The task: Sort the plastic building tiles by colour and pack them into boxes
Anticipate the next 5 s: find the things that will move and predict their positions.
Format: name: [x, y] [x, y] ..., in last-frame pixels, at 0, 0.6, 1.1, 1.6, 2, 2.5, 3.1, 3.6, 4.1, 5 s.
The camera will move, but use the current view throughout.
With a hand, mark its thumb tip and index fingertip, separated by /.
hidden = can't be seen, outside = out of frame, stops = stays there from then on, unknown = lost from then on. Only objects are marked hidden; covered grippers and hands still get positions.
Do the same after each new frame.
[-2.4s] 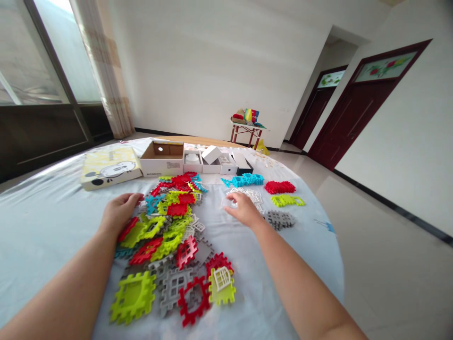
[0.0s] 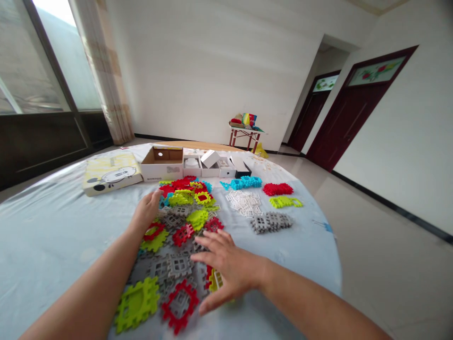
large lime square frame tile: [137, 304] [137, 304] [135, 305] [180, 235] stops
red tile with house-shaped opening: [180, 306] [183, 280] [191, 266] [197, 254] [202, 245] stops
small lime square tile: [216, 281] [207, 247] [212, 228] stops
small lime frame tile: hidden hidden hidden hidden hidden hidden hidden [189, 175] [220, 175] [249, 181]
red lattice tile: [183, 235] [183, 226] [175, 218] stops
left hand: [162, 192]/[166, 196] [155, 193]/[162, 195] [142, 191]/[151, 193] [130, 196]/[142, 197] [133, 199]/[142, 199] [174, 190]/[176, 190] [196, 204]/[207, 189] [196, 180]/[193, 167] [228, 178]/[219, 162] [179, 182]/[172, 178]
right hand: [205, 314]/[191, 256] [193, 264]/[188, 237] [147, 291]/[144, 262] [182, 241]/[181, 221] [205, 230]/[202, 216] [218, 216]/[215, 208] [225, 209]/[221, 204] [225, 208]/[220, 204] [223, 211]/[219, 205] [255, 182]/[256, 177]

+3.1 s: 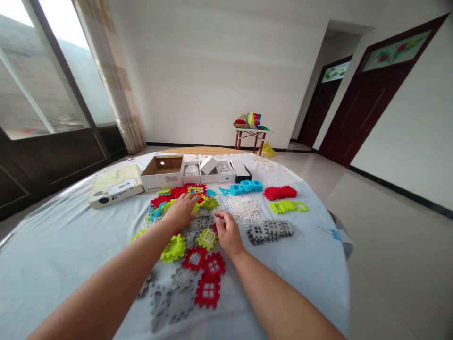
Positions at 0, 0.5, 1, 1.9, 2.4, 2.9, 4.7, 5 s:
small lime frame tile: hidden [183, 185] [211, 184] [241, 189] [302, 201] hidden [299, 205] [299, 205]
left hand: [191, 214]/[203, 197] [190, 190]/[187, 177] [219, 188]/[211, 171] [170, 195]/[165, 190] unknown
right hand: [218, 219]/[215, 214] [218, 218]/[215, 213] [217, 222]/[212, 215] [247, 190]/[250, 185] [309, 198]/[307, 197] [286, 195]/[281, 192] [309, 194]/[304, 192] [260, 190]/[257, 188]

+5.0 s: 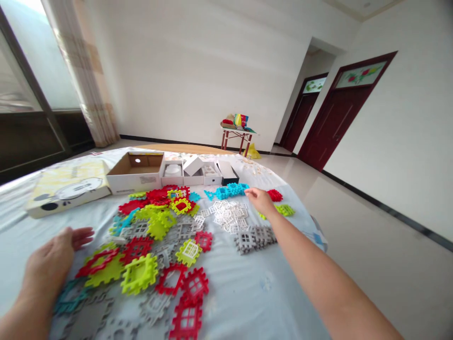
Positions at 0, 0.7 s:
right hand: [249, 195]/[245, 193] [179, 215]/[184, 204]

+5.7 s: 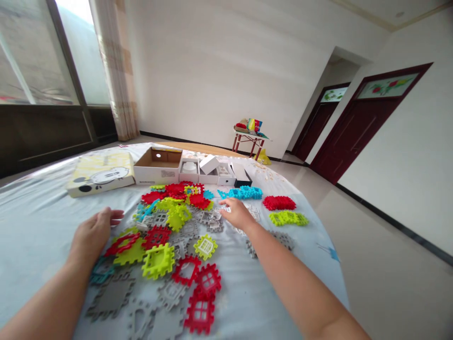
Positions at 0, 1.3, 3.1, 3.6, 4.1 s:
small red gear-edged tile: [200, 201] hidden [269, 192] [284, 198] hidden
right hand: [221, 210]/[219, 204] [195, 224]/[197, 210] [264, 194]/[272, 190] [281, 196]/[286, 199] [285, 193]/[284, 196]

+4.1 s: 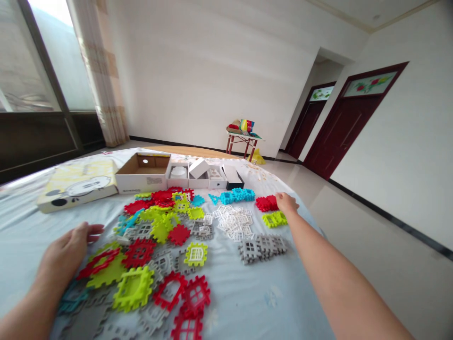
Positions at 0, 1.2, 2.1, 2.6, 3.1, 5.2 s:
small lime square tile: [196, 255] [196, 255] [196, 255] [196, 255] [196, 255] [288, 209]
small lime gear-edged tile: hidden [191, 218] [215, 209] [271, 217] stops
right hand: [277, 194]/[277, 196] [195, 207]/[193, 211] [214, 218]/[217, 203] [271, 217]/[275, 210] [222, 236]/[221, 225] [287, 212]/[290, 206]

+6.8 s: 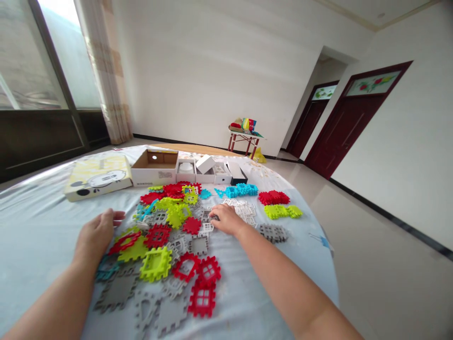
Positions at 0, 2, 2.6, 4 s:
left hand: [114, 212]/[123, 216] [109, 210]/[119, 212] [212, 226]/[211, 220] [221, 213]/[212, 210]
right hand: [212, 223]/[208, 218] [255, 230]/[251, 229] [229, 262]/[224, 263] [230, 257]/[225, 256]

